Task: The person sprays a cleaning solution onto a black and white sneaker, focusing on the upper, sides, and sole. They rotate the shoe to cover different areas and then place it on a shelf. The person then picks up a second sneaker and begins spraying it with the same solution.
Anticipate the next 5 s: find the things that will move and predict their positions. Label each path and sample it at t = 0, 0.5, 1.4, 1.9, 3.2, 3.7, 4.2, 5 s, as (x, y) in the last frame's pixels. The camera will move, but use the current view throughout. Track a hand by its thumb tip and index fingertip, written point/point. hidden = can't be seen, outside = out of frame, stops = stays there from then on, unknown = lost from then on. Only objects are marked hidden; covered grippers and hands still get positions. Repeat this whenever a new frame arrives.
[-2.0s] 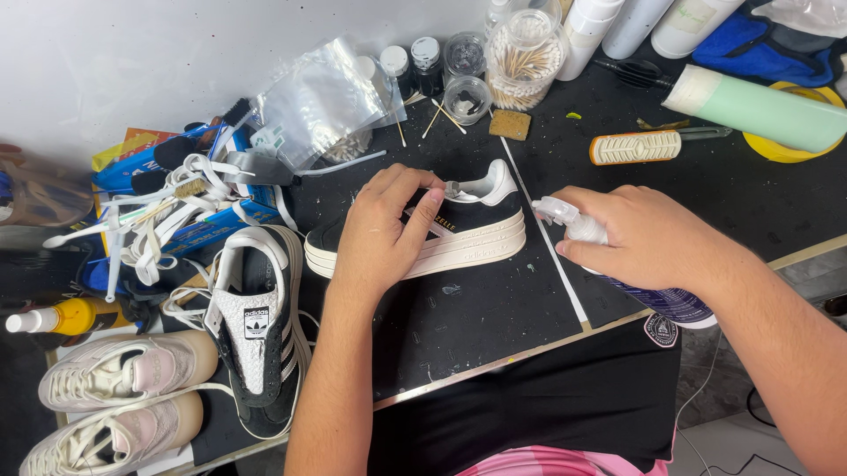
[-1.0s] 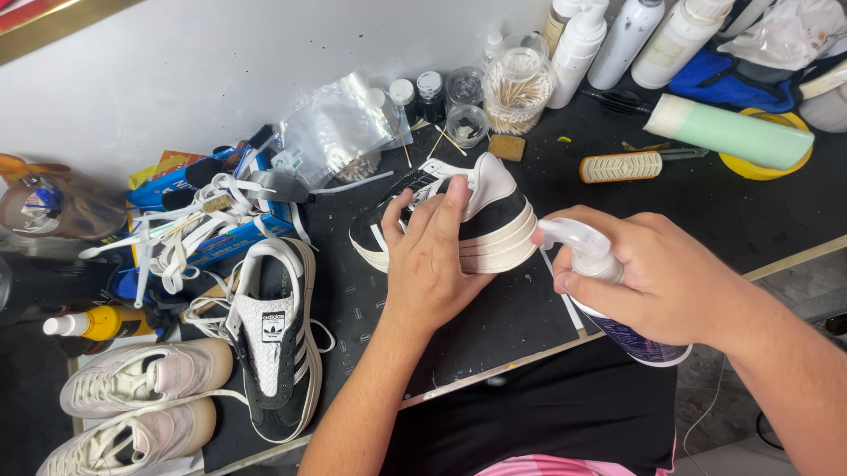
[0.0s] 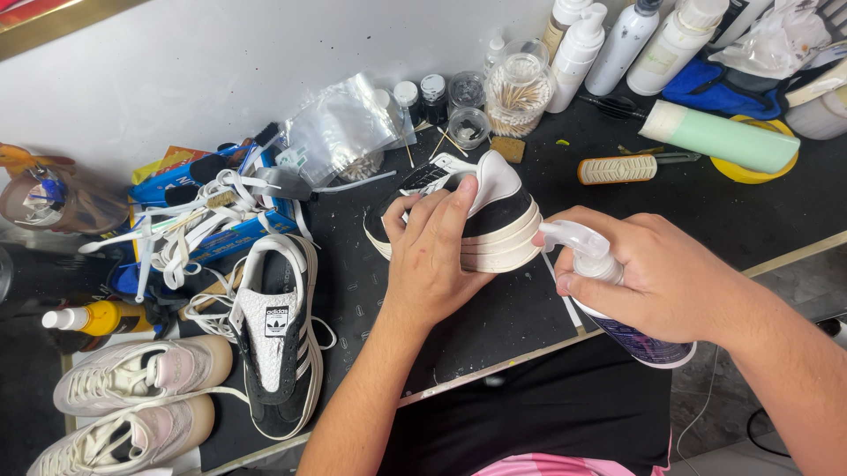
black and white sneaker: (463, 218) (467, 217) (456, 237) (431, 255) (455, 223) (451, 226) (447, 227) (444, 230)
white spray bottle with dark blue label: (629, 308) (631, 310) (619, 336) (558, 338) (535, 316) (538, 311) (533, 300) (533, 281)
left hand: (509, 259)/(464, 179) (513, 261)/(478, 181) (483, 289)/(427, 217) (437, 322)/(364, 254) (453, 292)/(382, 213) (444, 293)/(369, 222) (440, 294)/(360, 229) (438, 297)/(359, 235)
right hand: (566, 285)/(535, 241) (566, 284)/(539, 244) (559, 321)/(530, 280) (512, 334)/(483, 293) (479, 298)/(452, 257) (484, 292)/(463, 261) (480, 281)/(463, 250) (486, 259)/(468, 234)

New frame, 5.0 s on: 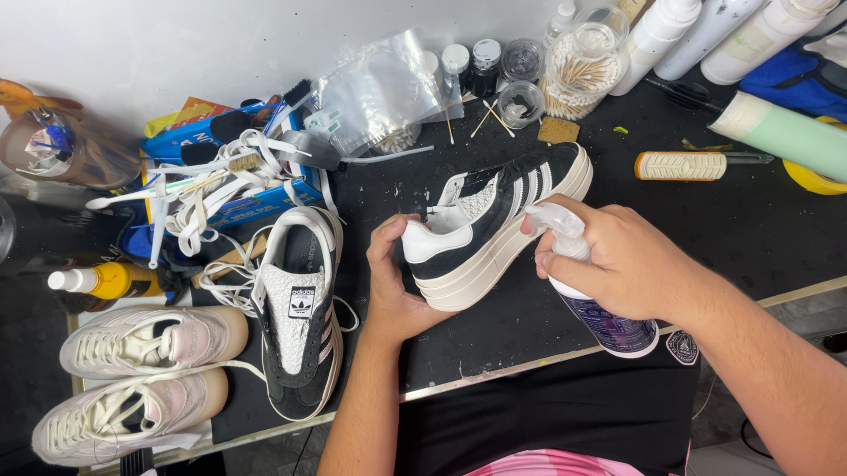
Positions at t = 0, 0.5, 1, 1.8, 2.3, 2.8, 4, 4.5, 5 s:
black and white sneaker: (494, 222) (493, 221) (492, 219) (487, 220) (480, 216) (479, 216) (478, 216) (478, 226) (510, 256)
white spray bottle with dark blue label: (597, 294) (595, 307) (588, 312) (599, 289) (602, 283) (603, 289) (601, 294) (589, 289) (620, 339)
left hand: (476, 293)/(400, 221) (474, 290)/(394, 218) (473, 288)/(392, 216) (458, 283)/(385, 210) (445, 279)/(376, 205) (445, 278)/(375, 201) (446, 278)/(375, 201) (446, 277)/(378, 205) (424, 310)/(421, 250)
right hand: (545, 263)/(524, 231) (535, 282)/(510, 249) (527, 287)/(506, 254) (544, 254)/(530, 224) (544, 242)/(532, 217) (535, 256)/(520, 224) (529, 265)/(515, 230) (531, 254)/(515, 227) (571, 323)/(556, 272)

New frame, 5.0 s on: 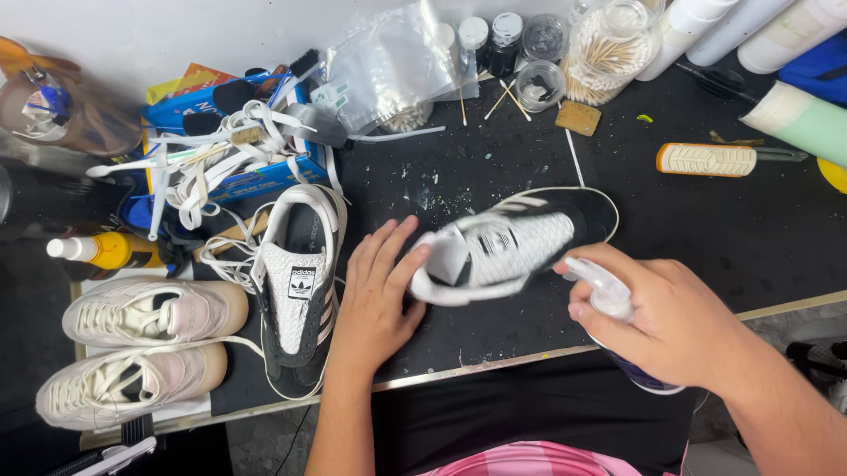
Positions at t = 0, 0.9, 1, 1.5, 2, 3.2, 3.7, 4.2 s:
black and white sneaker: (513, 246) (487, 218) stops
white spray bottle with dark blue label: (626, 335) (613, 292) (607, 291) (595, 295) (603, 296) (634, 287) (641, 290) (633, 305)
left hand: (424, 300)/(422, 239) (474, 242)/(462, 213) (474, 242)/(462, 213) (461, 230)/(460, 216) (456, 227)/(460, 215) (461, 234)/(462, 217) (459, 232)/(460, 216) (456, 222)/(458, 208)
right hand: (575, 317)/(562, 263) (551, 281)/(524, 227) (531, 280)/(520, 230) (517, 281)/(506, 224) (528, 277)/(513, 231) (567, 252)/(550, 218) (555, 260)/(550, 221) (547, 279)/(538, 235)

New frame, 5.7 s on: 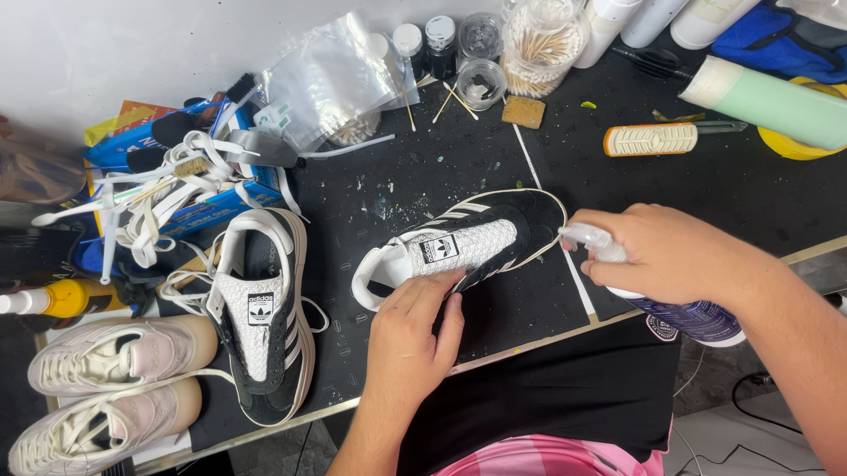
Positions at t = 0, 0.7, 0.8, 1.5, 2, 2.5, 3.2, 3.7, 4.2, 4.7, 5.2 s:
black and white sneaker: (459, 249) (460, 253) (460, 255) (446, 223) (413, 218) (44, 80) outside outside outside outside outside
white spray bottle with dark blue label: (664, 297) (683, 236) (686, 239) (683, 255) (681, 247) (683, 250) (677, 232) stops
left hand: (457, 299)/(460, 274) (427, 331)/(346, 238) (424, 329)/(345, 238) (393, 270)/(380, 245) (395, 291)/(367, 256) (216, 190)/(68, 183) outside outside outside outside (192, 180)/(67, 155)
right hand: (572, 273)/(563, 241) (674, 208)/(663, 172) (699, 209)/(696, 155) (618, 262)/(672, 224) (613, 262)/(664, 218) (620, 269)/(661, 227) (615, 250)/(655, 198) (616, 250)/(657, 198) (618, 248)/(655, 197) (618, 249)/(656, 198) (616, 248)/(658, 210)

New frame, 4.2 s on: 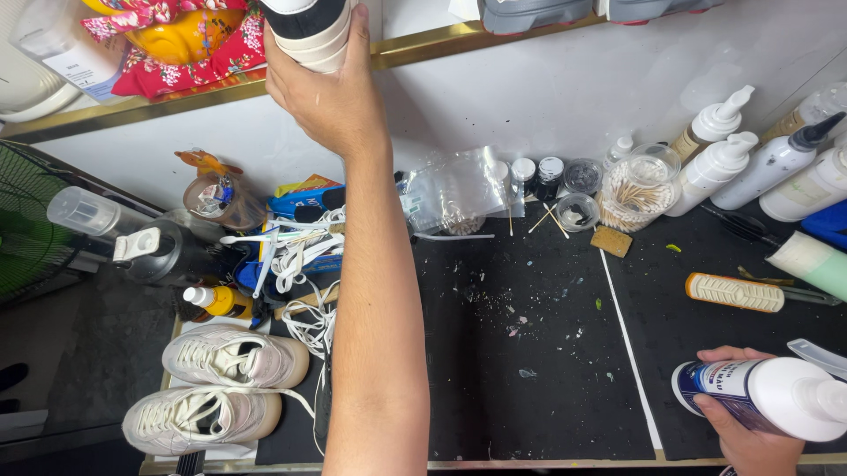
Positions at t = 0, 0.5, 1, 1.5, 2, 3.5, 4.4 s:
black and white sneaker: (311, 26) (307, 29) (318, 58) hidden hidden hidden hidden
black and white sneaker: (352, 363) (352, 363) (352, 363) (352, 363) (366, 351) (529, 313) (529, 313)
white spray bottle with dark blue label: (765, 395) (767, 396) (760, 395) (737, 397) (715, 401) stops
bunch of white shoelaces: (310, 321) (310, 321) (310, 321) (310, 321) hidden (357, 331) (357, 352)
left hand: (363, 15)/(274, 17) (357, 23)/(268, 28) (373, 244)/(312, 213) (380, 402)/(353, 367) (378, 331)/(351, 330) (359, 335)/(342, 314) (364, 336)/(353, 331)
right hand: (695, 392)/(741, 351) (695, 392)/(741, 352) (693, 391)/(743, 364) (697, 399)/(742, 363) (691, 467)/(767, 443) (579, 367)/(611, 350) (571, 365)/(599, 346)

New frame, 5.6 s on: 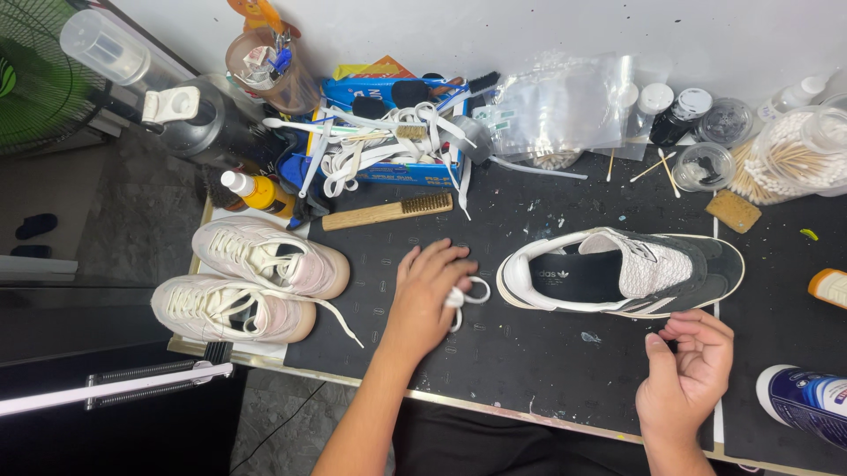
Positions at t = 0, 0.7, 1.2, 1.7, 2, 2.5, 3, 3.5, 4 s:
black and white sneaker: (619, 274) (619, 274) (619, 274) (619, 274) (619, 274) (619, 274) (619, 274) (617, 274) (600, 285)
white spray bottle with dark blue label: (810, 403) (810, 403) (810, 403) (810, 403) (810, 403) (810, 403) (810, 403) (810, 403) outside
bunch of white shoelaces: (461, 295) (442, 324) (235, 15) (263, 33) (262, 35) (266, 40) (296, 50) stops
left hand: (466, 286)/(474, 264) (427, 332)/(442, 303) (221, 21)/outside (241, 27)/(229, 9) (242, 38)/(231, 24) (244, 53)/(238, 33) outside (638, 333)/(626, 301) (636, 326)/(618, 303)
right hand: (652, 337)/(675, 328) (647, 338)/(667, 331) (646, 334)/(662, 327) (646, 333)/(663, 326) (645, 333)/(662, 325) (646, 333)/(661, 325) (654, 334)/(672, 328) outside outside

